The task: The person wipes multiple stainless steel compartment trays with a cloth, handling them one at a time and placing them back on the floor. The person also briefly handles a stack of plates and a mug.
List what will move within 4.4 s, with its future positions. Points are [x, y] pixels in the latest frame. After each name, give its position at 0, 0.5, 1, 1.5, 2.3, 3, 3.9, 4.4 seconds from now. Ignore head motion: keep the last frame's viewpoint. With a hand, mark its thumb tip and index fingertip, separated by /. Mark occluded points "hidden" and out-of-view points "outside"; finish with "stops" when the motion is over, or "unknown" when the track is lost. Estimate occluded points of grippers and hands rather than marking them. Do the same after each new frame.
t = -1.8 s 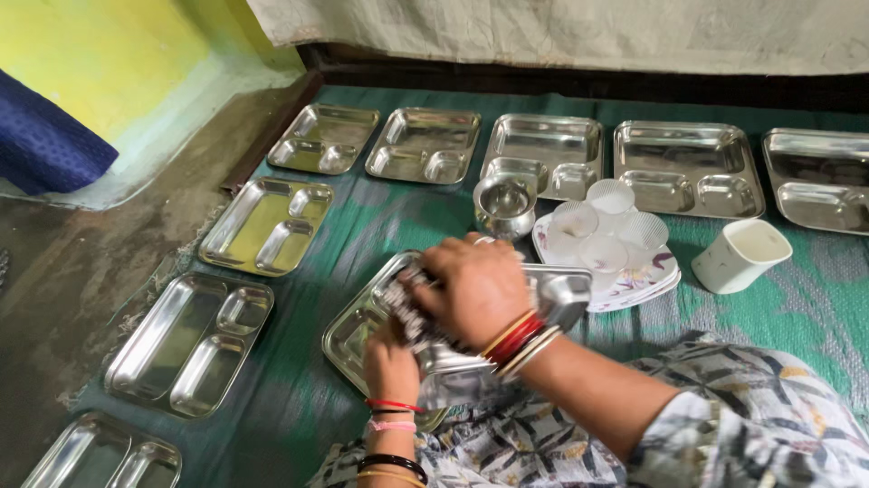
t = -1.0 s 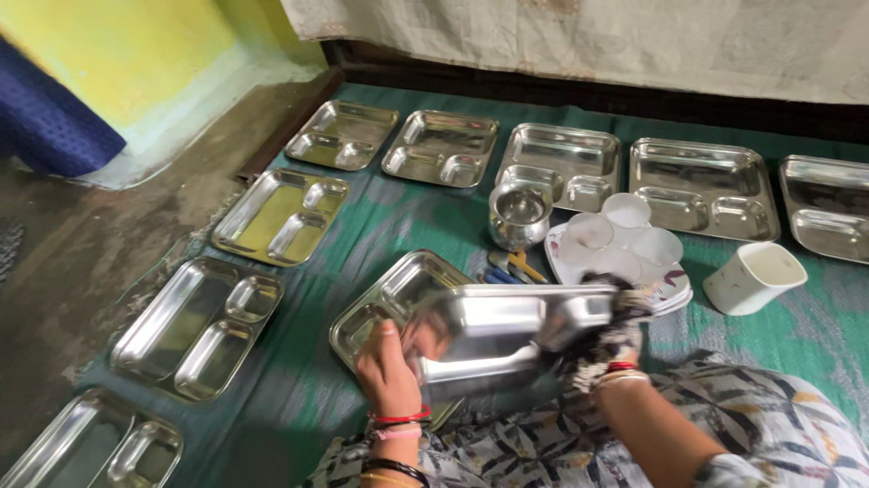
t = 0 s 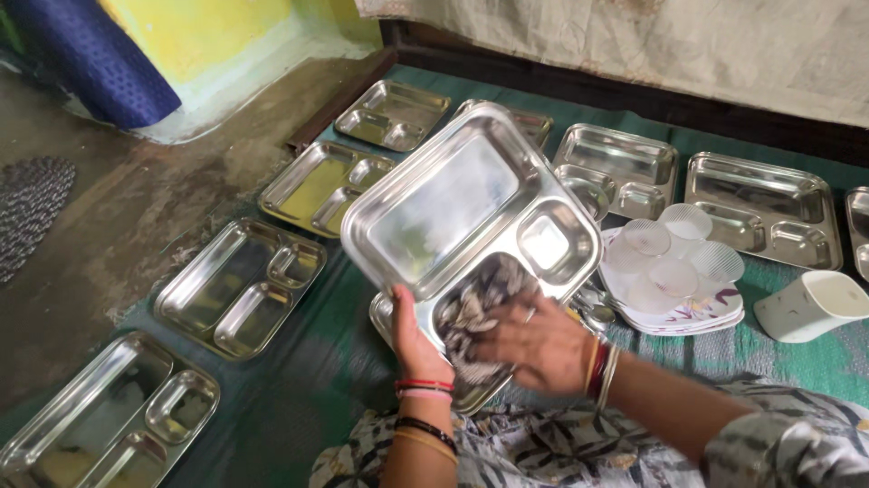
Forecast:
stainless steel compartment tray: [468, 244] [453, 228] [433, 260] [478, 240] [563, 295] [539, 268] [519, 258] [513, 258]
dark patterned wiping cloth: [482, 309] [452, 308] [530, 228] [587, 251] [548, 206] [497, 255] [497, 257] [561, 228]
left hand: [393, 291]/[407, 270] [376, 292]/[410, 269] [372, 293]/[400, 264] [414, 278]/[417, 261] [486, 283]/[494, 277] [457, 290]/[469, 276] [442, 284]/[455, 270] [440, 282]/[448, 268]
right hand: [519, 368]/[471, 348] [454, 393]/[434, 344] [526, 268]/[526, 223] [604, 292]/[577, 277] [524, 241]/[512, 198] [473, 309]/[469, 258] [491, 321]/[467, 274] [548, 273]/[547, 235]

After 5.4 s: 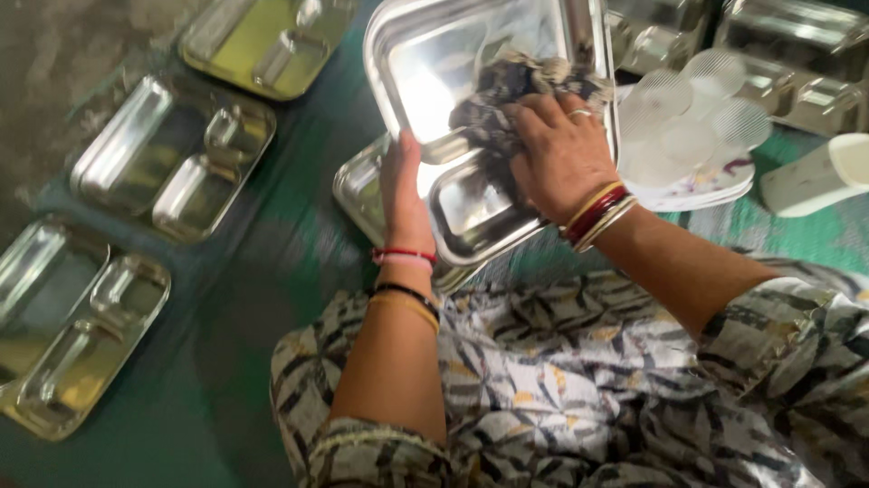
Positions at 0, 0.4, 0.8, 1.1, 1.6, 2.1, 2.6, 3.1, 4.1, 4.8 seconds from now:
stainless steel compartment tray: [486, 115] [483, 116] [457, 125] [497, 95] [524, 84] [595, 137] [564, 118] [495, 89] [484, 55] [488, 63]
dark patterned wiping cloth: [516, 98] [469, 102] [523, 84] [457, 108] [621, 14] [536, 20] outside [610, 95] [532, 115] [510, 146]
left hand: [404, 139]/[414, 121] [377, 133]/[395, 111] [359, 133]/[384, 105] [370, 127]/[405, 104] [419, 124]/[431, 106] [462, 123]/[481, 108] [458, 125]/[480, 111] [408, 134]/[408, 120] [369, 125]/[399, 98] [381, 123]/[406, 110]
right hand: [520, 154]/[512, 102] [477, 169]/[428, 128] [526, 105]/[517, 66] [421, 172]/[390, 106] [604, 92]/[569, 45] [481, 109]/[448, 29] [629, 59]/outside [553, 135]/[594, 64] [530, 200]/[498, 154] [515, 215]/[471, 179]

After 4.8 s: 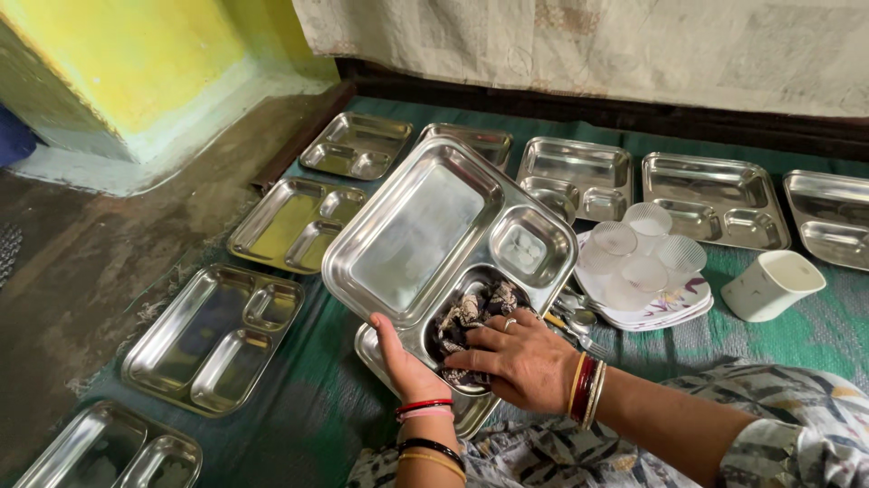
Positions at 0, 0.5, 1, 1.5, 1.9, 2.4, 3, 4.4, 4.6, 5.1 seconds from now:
stainless steel compartment tray: [448, 260] [464, 261] [456, 263] [476, 275] [478, 265] [488, 276] [467, 260] [472, 408] [437, 473] [434, 394]
dark patterned wiping cloth: [475, 321] [480, 308] [487, 316] [483, 251] [453, 278] [489, 262] [489, 244] [452, 470] outside [384, 422]
left hand: [371, 319]/[390, 300] [378, 319]/[409, 295] [375, 324]/[396, 304] [388, 314]/[417, 293] [388, 313]/[418, 292] [405, 308]/[422, 291] [391, 296]/[397, 274] outside/[297, 427] outside outside/[303, 412]
right hand: [493, 378]/[449, 354] [460, 387]/[435, 327] [526, 360]/[476, 361] [461, 311]/[442, 244] [473, 333]/[425, 295] [496, 308]/[468, 259] [505, 248]/[498, 191] outside outside [451, 475]/[366, 477]

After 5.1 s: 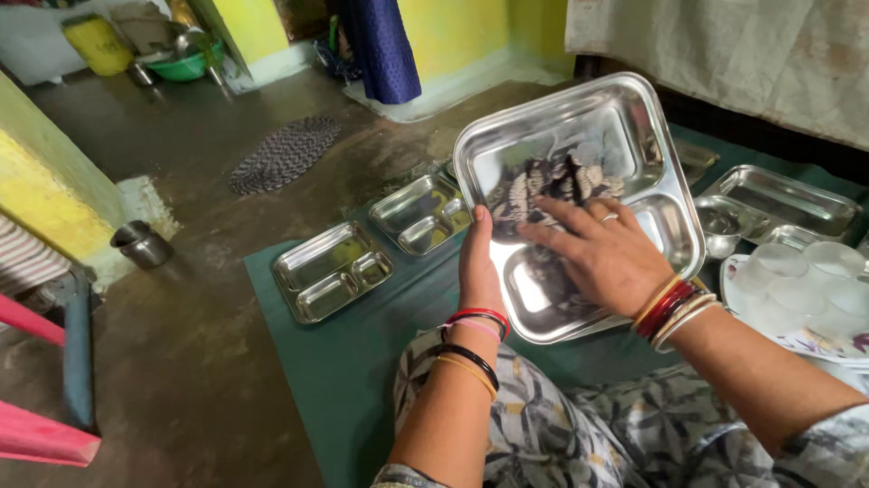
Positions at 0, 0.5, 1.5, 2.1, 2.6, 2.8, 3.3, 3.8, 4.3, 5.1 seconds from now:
stainless steel compartment tray: [580, 206] [527, 217] [515, 224] [510, 225] [522, 223] [521, 219] [527, 218] [519, 214] [515, 215] [552, 242]
dark patterned wiping cloth: [550, 201] [521, 260] [510, 264] [514, 274] [528, 261] [516, 272] [502, 280] [511, 280] [565, 235] [554, 228]
left hand: [474, 210]/[504, 200] [449, 238]/[477, 232] [444, 246]/[463, 240] [444, 246]/[463, 239] [451, 242]/[474, 235] [448, 242]/[473, 234] [455, 243]/[483, 238] [449, 246]/[472, 238] [445, 246]/[464, 236] [479, 251]/[491, 246]
right hand: [571, 255]/[532, 221] [547, 298]/[509, 262] [532, 300]/[511, 260] [555, 294]/[531, 262] [542, 287]/[517, 256] [532, 305]/[504, 270] [520, 314]/[490, 270] [530, 312]/[501, 272] [590, 257]/[569, 238] [553, 261]/[541, 214]

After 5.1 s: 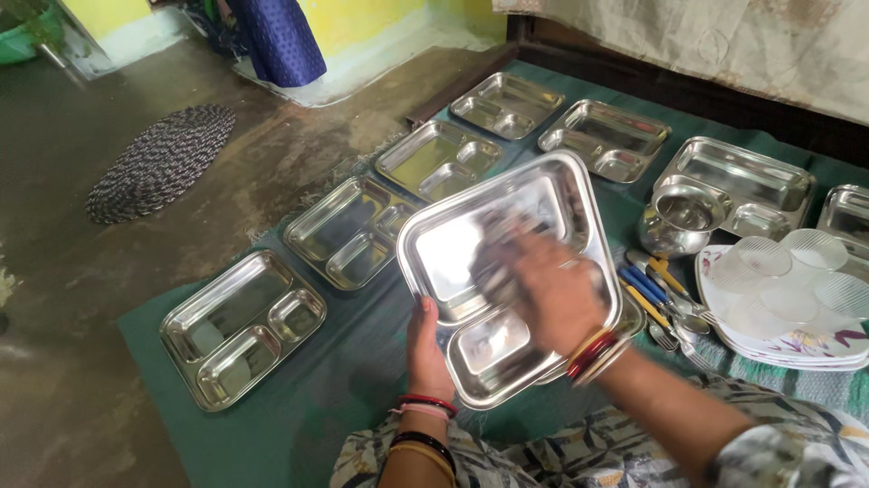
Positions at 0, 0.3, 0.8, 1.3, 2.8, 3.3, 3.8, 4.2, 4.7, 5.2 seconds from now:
stainless steel compartment tray: [508, 274] [510, 269] [539, 292] [520, 280] [504, 262] [485, 257] [489, 267] [499, 269] [467, 239] [441, 229]
dark patterned wiping cloth: [509, 264] [485, 276] [452, 241] [537, 222] [487, 227] [452, 258] [508, 231] [478, 205] [412, 246] [475, 227]
left hand: [421, 299]/[436, 282] [417, 298]/[435, 280] [438, 295]/[460, 274] [439, 298]/[459, 284] [419, 286]/[446, 269] [417, 286]/[434, 287] [414, 286]/[436, 277] [402, 284]/[438, 260] [376, 285]/[401, 259] [366, 289]/[396, 260]
right hand: [512, 304]/[492, 250] [519, 313]/[485, 289] [455, 305]/[434, 254] [510, 272]/[508, 222] [480, 279]/[474, 235] [473, 319]/[449, 278] [513, 299]/[495, 260] [483, 248]/[465, 202] [428, 312]/[399, 274] [464, 300]/[448, 250]

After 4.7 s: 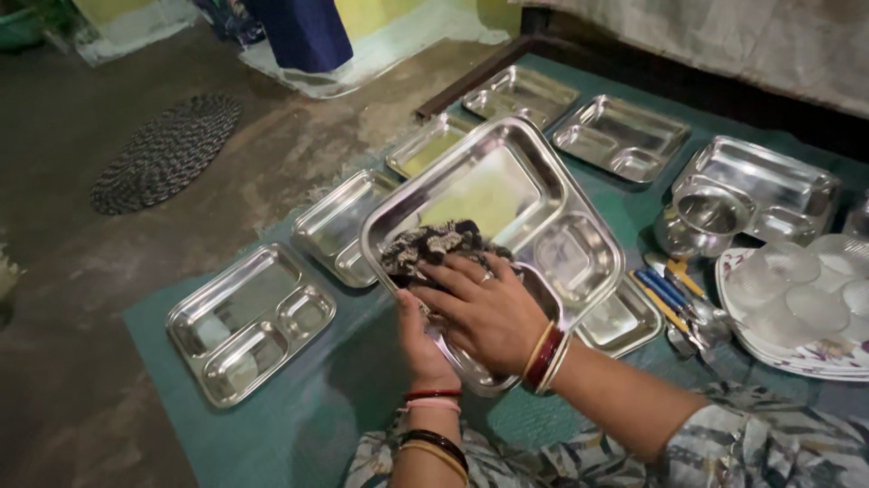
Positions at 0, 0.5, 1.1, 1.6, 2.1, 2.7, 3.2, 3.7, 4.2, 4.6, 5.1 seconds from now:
stainless steel compartment tray: [493, 247] [466, 236] [466, 238] [510, 231] [556, 252] outside outside outside outside outside outside
dark patterned wiping cloth: [437, 253] [503, 236] [497, 300] [540, 298] [695, 362] hidden hidden hidden hidden hidden [746, 392]
left hand: [398, 293]/[423, 266] [389, 297]/[417, 267] [381, 307]/[415, 271] [428, 287]/[459, 257] [476, 280]/[509, 259] outside outside outside outside outside outside
right hand: [452, 322]/[424, 282] [490, 310]/[475, 259] [517, 370]/[481, 335] [579, 356]/[547, 334] [697, 341]/[688, 317] outside outside outside outside outside outside

